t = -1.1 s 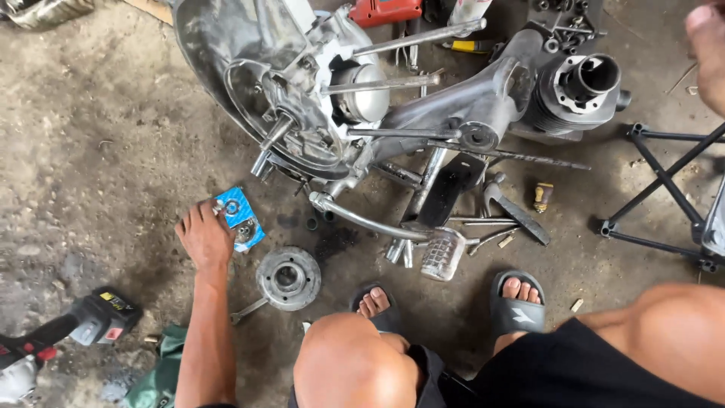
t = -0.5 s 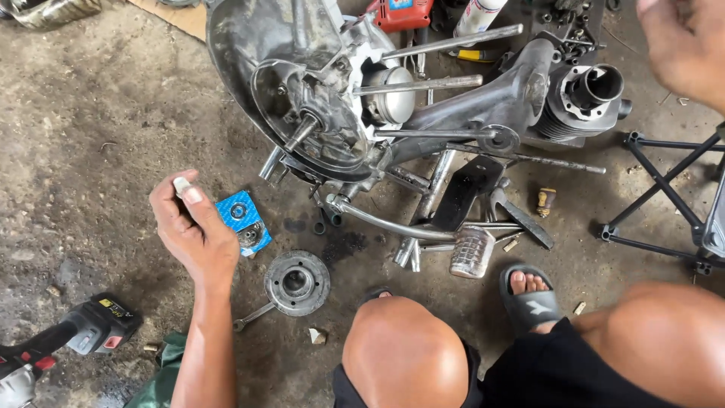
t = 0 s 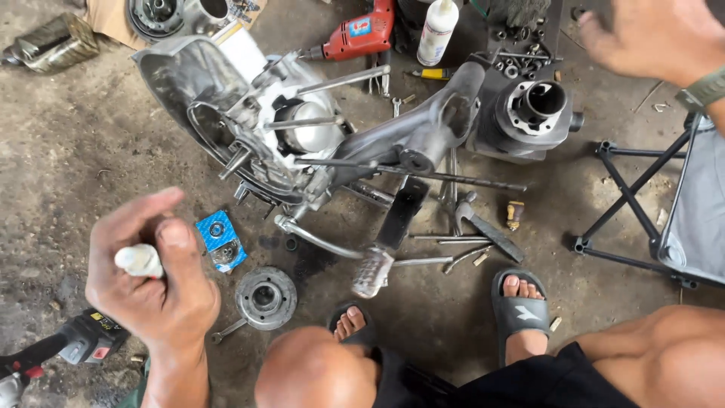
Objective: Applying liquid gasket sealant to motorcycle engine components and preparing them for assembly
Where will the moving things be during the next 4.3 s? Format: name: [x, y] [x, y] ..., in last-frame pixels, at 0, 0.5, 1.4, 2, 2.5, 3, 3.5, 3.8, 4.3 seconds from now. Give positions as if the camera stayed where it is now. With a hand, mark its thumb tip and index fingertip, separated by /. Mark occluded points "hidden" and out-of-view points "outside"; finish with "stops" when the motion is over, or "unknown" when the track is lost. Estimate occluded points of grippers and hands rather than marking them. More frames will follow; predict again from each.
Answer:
small sealant tube: [141, 262] [124, 358] [159, 271] [201, 252] [208, 256] [257, 272] [573, 209] [701, 114] outside
white squeeze bottle with nozzle: [436, 32] [436, 32] [450, 67] [469, 112] [424, 108] [645, 56] [616, 62] [584, 80] [620, 69]
left hand: [174, 221]/[166, 197] [145, 291]/[139, 283] [170, 236]/[175, 226] [211, 231]/[220, 221] [219, 237]/[228, 228] [300, 249]/[305, 231] [619, 214]/[586, 187] outside/[700, 94] outside
right hand: [585, 19]/[616, 5] [456, 55]/[458, 10] unknown

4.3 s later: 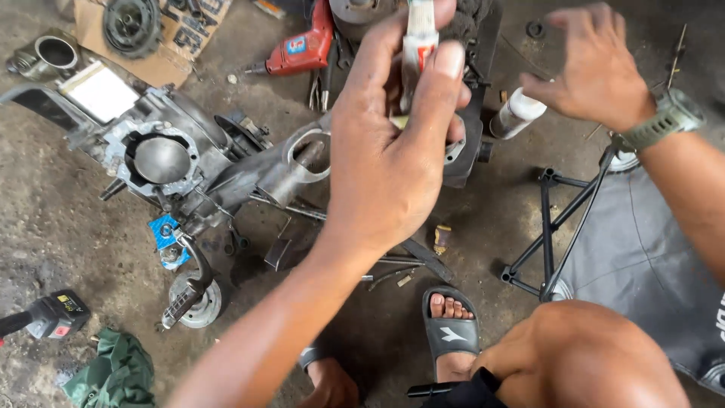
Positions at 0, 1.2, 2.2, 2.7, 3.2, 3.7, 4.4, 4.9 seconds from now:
small sealant tube: [418, 51] [395, 203] [391, 214] [432, 196] [396, 192] [396, 173] [417, 180] [448, 195]
finned engine cylinder block: [459, 151] [445, 152] [440, 179] stops
left hand: [447, 69]/[448, 21] [413, 187]/[411, 200] [404, 214]/[408, 206] [437, 208]/[437, 189] [409, 195]/[399, 184] [413, 171]/[398, 163] [423, 182]/[418, 183] [446, 200]/[445, 191]
right hand: [513, 95]/[549, 37] [427, 159]/[446, 125] [484, 124]/[476, 120] [447, 195]/[451, 192] [475, 161]/[471, 151] [469, 228]/[474, 246] [496, 199]/[483, 191] [468, 194]/[460, 197]

